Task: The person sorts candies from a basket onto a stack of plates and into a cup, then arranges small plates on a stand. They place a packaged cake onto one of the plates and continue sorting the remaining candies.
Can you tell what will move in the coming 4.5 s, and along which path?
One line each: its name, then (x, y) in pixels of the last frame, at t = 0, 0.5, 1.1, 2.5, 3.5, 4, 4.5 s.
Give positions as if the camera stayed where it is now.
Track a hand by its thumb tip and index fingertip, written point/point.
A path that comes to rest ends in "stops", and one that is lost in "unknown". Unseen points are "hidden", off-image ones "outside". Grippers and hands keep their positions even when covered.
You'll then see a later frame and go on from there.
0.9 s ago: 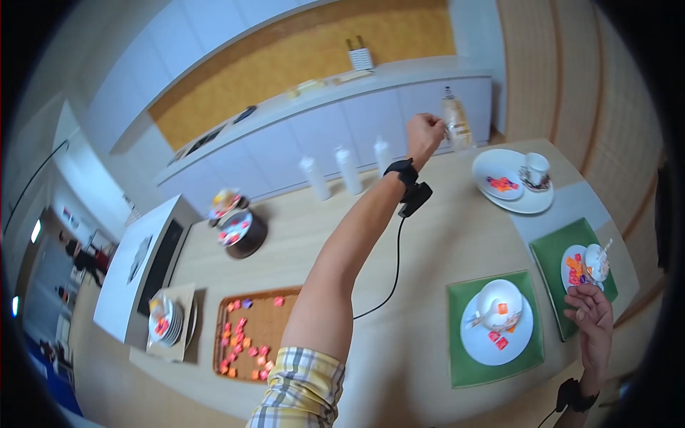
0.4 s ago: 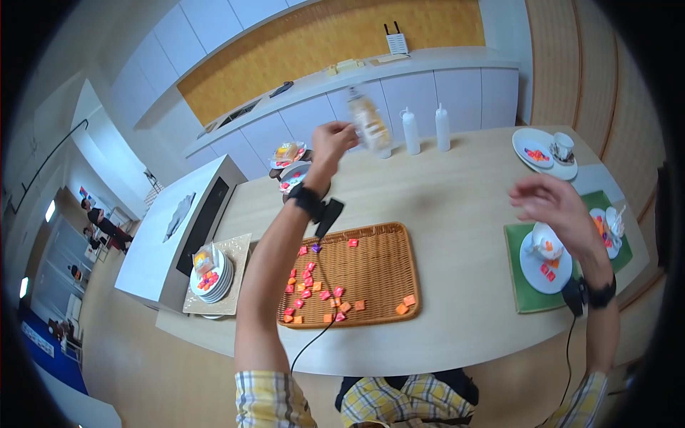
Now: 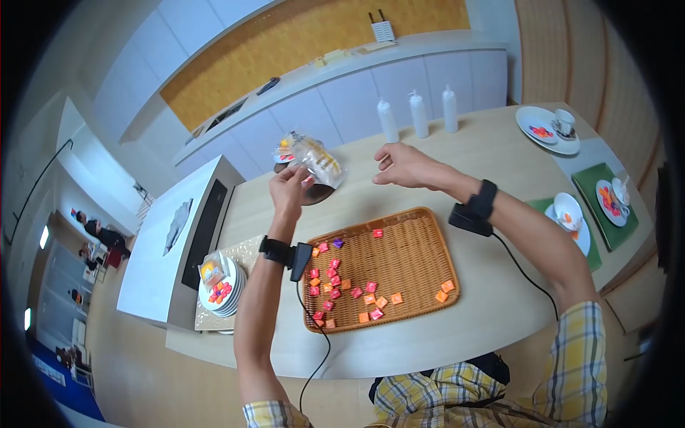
cake slice in clear wrapper: (318, 162) (294, 158) stops
left hand: (304, 166)/(307, 168) (289, 164)/(292, 166) (290, 162)/(291, 164) (293, 171)/(293, 172) (269, 168)/(277, 167) (277, 170)/(277, 162) (283, 175)/(274, 166)
right hand: (375, 182)/(379, 162) (304, 178)/(309, 157) (300, 168)/(297, 154) (308, 172)/(302, 154) (302, 161)/(298, 142) (306, 157)/(304, 148) (315, 165)/(303, 147)

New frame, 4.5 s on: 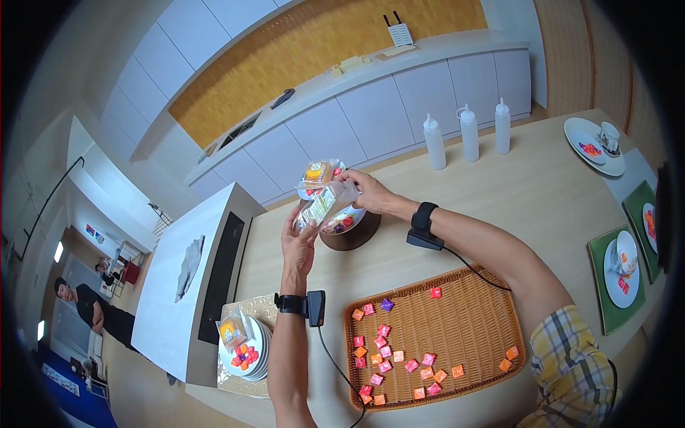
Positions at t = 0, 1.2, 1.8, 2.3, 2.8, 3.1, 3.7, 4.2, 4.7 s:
left hand: (314, 223)/(300, 208) (313, 224)/(309, 221) (310, 228)/(307, 207) (310, 214)/(303, 200) (307, 201)/(296, 182) (308, 197)/(294, 181) (315, 202)/(300, 186) (312, 208)/(298, 193) (310, 211)/(299, 199)
right hand: (354, 208)/(338, 184) (349, 211)/(342, 181) (353, 211)/(347, 177) (340, 207)/(344, 183) (342, 220)/(345, 197) stops

